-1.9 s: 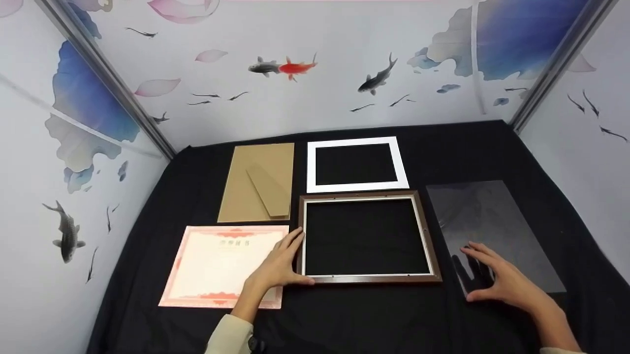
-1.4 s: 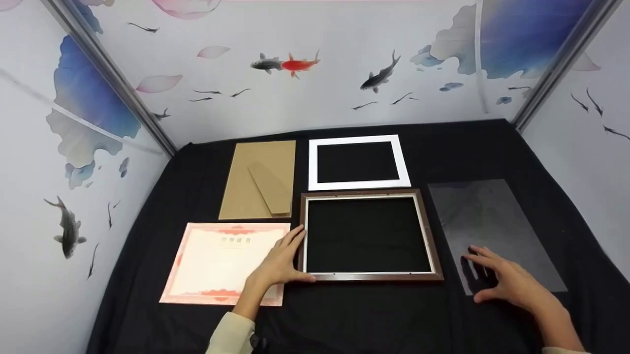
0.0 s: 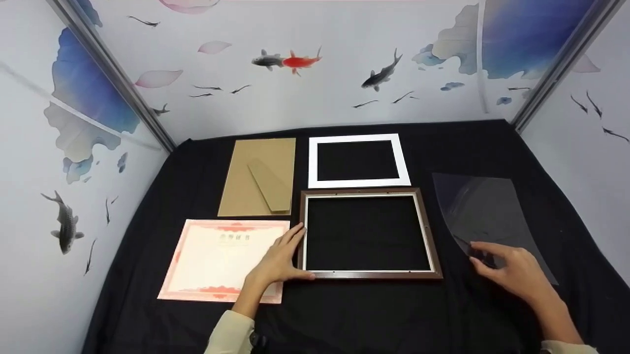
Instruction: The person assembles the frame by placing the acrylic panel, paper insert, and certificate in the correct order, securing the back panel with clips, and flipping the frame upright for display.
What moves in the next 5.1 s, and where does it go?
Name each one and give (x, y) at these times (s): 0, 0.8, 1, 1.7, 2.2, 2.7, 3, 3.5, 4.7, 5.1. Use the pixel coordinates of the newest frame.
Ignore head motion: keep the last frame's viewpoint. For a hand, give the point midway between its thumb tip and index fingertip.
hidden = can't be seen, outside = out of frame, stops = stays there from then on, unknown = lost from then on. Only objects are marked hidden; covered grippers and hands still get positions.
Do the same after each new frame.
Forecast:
clear acrylic panel: (489, 224) (490, 216) (491, 214) (494, 206) (550, 188) (527, 198) (508, 198) (458, 188) (386, 196) (380, 203)
right hand: (476, 254) (487, 238) (489, 234) (506, 222) (584, 177) (622, 186) (608, 182) (547, 163) (454, 160) (447, 174)

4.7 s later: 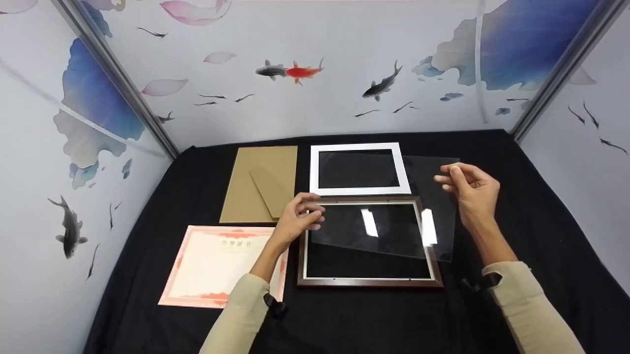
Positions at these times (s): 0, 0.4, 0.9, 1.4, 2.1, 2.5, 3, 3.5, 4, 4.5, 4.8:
clear acrylic panel: (386, 204) (380, 211) (366, 225) (360, 226) (364, 230) (366, 234) (366, 241) stops
left hand: (325, 207) (320, 214) (312, 233) (308, 230) (313, 232) (313, 238) (312, 243) (307, 239) (311, 231) stops
right hand: (453, 169) (447, 182) (434, 215) (422, 217) (425, 223) (425, 228) (424, 232) stops

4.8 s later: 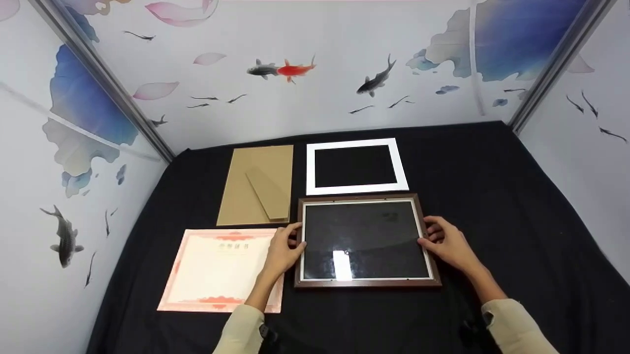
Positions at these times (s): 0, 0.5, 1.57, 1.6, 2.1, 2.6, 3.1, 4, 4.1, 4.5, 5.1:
white paper mat insert: (355, 166) (355, 166) (355, 166) (355, 166) (355, 166) (355, 166) (355, 166) (355, 166) (354, 166) (361, 161) (372, 172)
right hand: (424, 231) (423, 231) (424, 212) (423, 210) (407, 193) (405, 186) (400, 183) (398, 187) (397, 187) (405, 185) (419, 204)

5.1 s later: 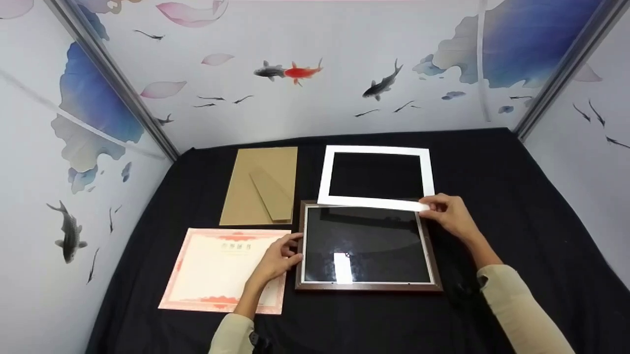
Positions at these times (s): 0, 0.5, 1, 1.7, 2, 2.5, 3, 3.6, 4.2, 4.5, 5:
white paper mat insert: (377, 176) (373, 191) (376, 198) (372, 217) (371, 228) (366, 232) stops
right hand: (423, 209) (422, 223) (427, 233) (427, 253) (427, 261) (419, 266) (418, 266) (428, 251) (431, 244) stops

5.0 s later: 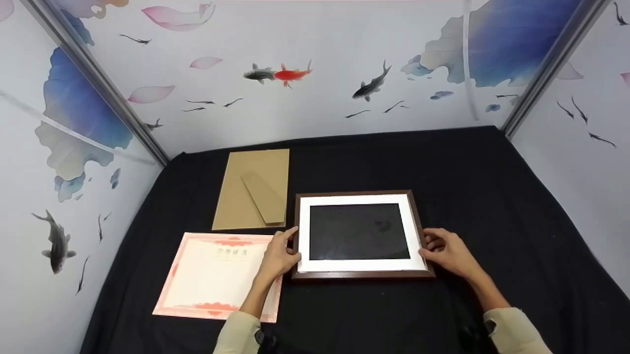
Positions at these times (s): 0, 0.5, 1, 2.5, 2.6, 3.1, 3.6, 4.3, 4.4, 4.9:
left hand: (302, 242) (304, 243) (291, 246) (197, 261) (192, 262) (184, 270) (186, 272) (182, 271) (181, 270) (178, 264)

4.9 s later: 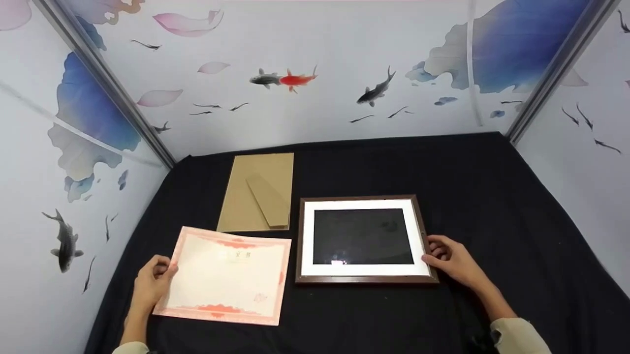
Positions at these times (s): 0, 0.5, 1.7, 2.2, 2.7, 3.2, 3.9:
red-bordered certificate: (225, 274) (207, 256) (265, 215) (285, 216) (308, 210) (320, 214) (347, 214)
left hand: (182, 265) (157, 252) (216, 219) (236, 222) (256, 216) (270, 217) (293, 218)
right hand: (428, 248) (428, 248) (428, 249) (428, 249) (427, 237) (408, 222) (403, 214)

